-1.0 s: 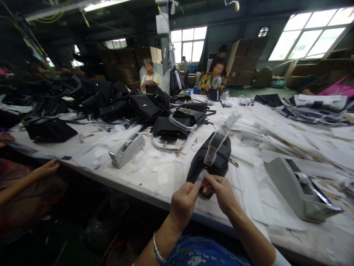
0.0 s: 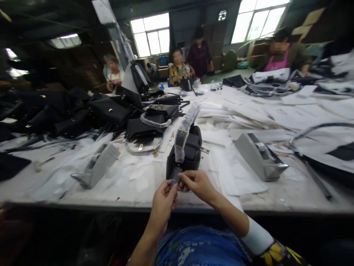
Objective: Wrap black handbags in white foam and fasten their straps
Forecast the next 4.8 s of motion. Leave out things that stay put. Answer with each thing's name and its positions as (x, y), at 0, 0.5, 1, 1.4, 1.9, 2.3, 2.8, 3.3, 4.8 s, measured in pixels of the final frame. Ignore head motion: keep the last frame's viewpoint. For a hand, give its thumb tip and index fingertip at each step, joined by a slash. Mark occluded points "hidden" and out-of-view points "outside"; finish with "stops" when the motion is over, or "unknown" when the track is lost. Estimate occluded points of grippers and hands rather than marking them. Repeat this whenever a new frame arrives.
black handbag with wrapped handle: (185, 153) (185, 156) (184, 156) (185, 155) (183, 156) (182, 156) (183, 157) (181, 154) (173, 155)
piece of clear tape: hidden hidden (284, 166) (260, 191) (174, 179) (176, 179) (175, 180) hidden hidden
left hand: (180, 183)/(179, 184) (181, 186)/(177, 183) (181, 188)/(175, 183) (181, 188)/(175, 180) (177, 186)/(177, 179) (174, 187)/(179, 191) (176, 186)/(179, 195) (179, 188)/(183, 197) (174, 188)/(180, 202)
right hand: (181, 174)/(182, 186) (271, 155)/(272, 161) (297, 167)/(289, 169) (268, 184)/(264, 186) (176, 178)/(178, 185) (177, 182)/(177, 188) (173, 182)/(172, 189) (169, 181)/(169, 185) unknown

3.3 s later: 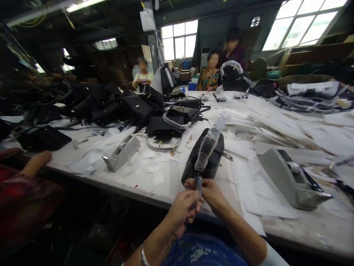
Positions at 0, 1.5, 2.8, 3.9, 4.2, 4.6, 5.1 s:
black handbag with wrapped handle: (204, 157) (196, 156) (201, 159) (198, 158) (200, 158) stops
left hand: (199, 189)/(201, 199) (194, 188)/(199, 203) (196, 190)/(200, 201) (192, 188)/(197, 198) (192, 187)/(197, 197) (190, 180)/(192, 191) (192, 185)/(192, 195)

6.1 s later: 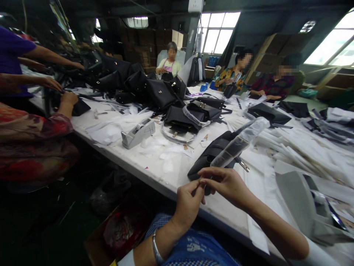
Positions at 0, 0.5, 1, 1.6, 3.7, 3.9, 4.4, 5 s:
black handbag with wrapped handle: (217, 157) (220, 159) (229, 163) (229, 172) (251, 201) (238, 195) (239, 182) (229, 174)
left hand: (204, 183)/(208, 197) (210, 184)/(213, 193) (212, 185)/(211, 194) (215, 189)/(212, 194) (243, 178)/(245, 178) (193, 159)/(195, 157) (182, 153)/(181, 147) (203, 136)/(204, 139)
right hand: (202, 181)/(198, 175) (213, 187)/(205, 184) (227, 207)/(216, 202) (288, 113)/(259, 119) (259, 166)/(241, 175) (277, 185)/(253, 179) (256, 201)/(263, 191) (246, 192)/(262, 179)

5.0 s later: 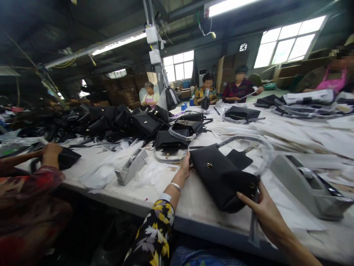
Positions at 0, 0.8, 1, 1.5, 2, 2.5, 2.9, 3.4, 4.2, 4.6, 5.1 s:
black handbag with wrapped handle: (222, 177) (212, 186) (211, 188) (209, 192) (206, 192) (210, 192) (211, 194) (212, 192) stops
thin white foam sheet: hidden (209, 144) (209, 144) (209, 144) (209, 144) (209, 144) (210, 144) (222, 133) (207, 183) (209, 185) (213, 185)
left hand: (189, 149)/(193, 152) (207, 209)/(208, 185) (204, 208)/(214, 189) (204, 215)/(217, 205) (203, 212)/(217, 203) (201, 210)/(217, 204) (204, 213)/(214, 204) (203, 213)/(217, 203) (206, 217)/(212, 204) (211, 221)/(217, 214) (209, 202)/(208, 186)
right hand: (238, 190)/(250, 172) (237, 210)/(225, 181) (230, 210)/(215, 186) (226, 205)/(218, 194) (207, 189)/(212, 194) (236, 165)/(234, 166) (218, 152)/(222, 156) (226, 145)/(226, 143) (224, 214)/(203, 194) (216, 213)/(203, 194) (219, 196)/(210, 188)

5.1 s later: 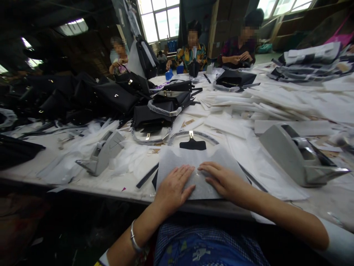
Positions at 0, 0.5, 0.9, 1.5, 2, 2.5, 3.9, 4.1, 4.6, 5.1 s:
black handbag with wrapped handle: (198, 174) (197, 176) (197, 174) (197, 173) (197, 174) (196, 167) (196, 171) (196, 173) stops
thin white foam sheet: (198, 173) (191, 172) (190, 167) (192, 151) (191, 149) (191, 133) (190, 135) (190, 136) (193, 137) (198, 152)
left hand: (194, 187)/(193, 169) (194, 187)/(195, 173) (196, 189)/(196, 172) (193, 188)/(197, 169) (193, 188)/(197, 170) (187, 168)/(187, 158) (185, 160)/(179, 164) (185, 160)/(182, 161) (192, 169)/(191, 160) (198, 193)/(197, 168)
right hand: (205, 180)/(196, 171) (210, 182)/(197, 179) (214, 183)/(196, 175) (211, 180)/(197, 169) (212, 183)/(197, 171) (208, 170)/(202, 157) (203, 160)/(209, 165) (203, 161)/(209, 164) (203, 161)/(208, 163) (203, 164)/(199, 157)

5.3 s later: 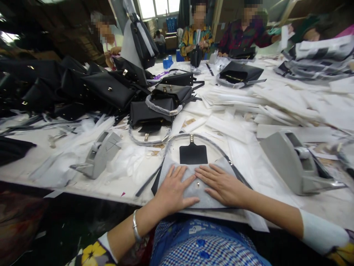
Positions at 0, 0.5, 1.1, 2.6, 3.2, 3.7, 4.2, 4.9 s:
thin white foam sheet: (199, 185) (202, 199) (202, 212) (206, 199) stops
folded white foam strip: (227, 127) (227, 127) (227, 127) (227, 127) (217, 118) (196, 183) (193, 188) (194, 184)
left hand: (199, 202)/(197, 175) (199, 203)/(197, 176) (198, 204)/(193, 178) (194, 200)/(203, 194) (195, 200)/(203, 193) (194, 202)/(196, 200) (201, 215)/(207, 204) (197, 198)/(204, 186)
right hand: (206, 191)/(194, 175) (194, 144)/(194, 136) (206, 185)/(195, 181) (196, 185)/(197, 184) (230, 126)/(224, 119) (201, 201)/(193, 182) (200, 200)/(193, 183) (253, 120)/(247, 119)

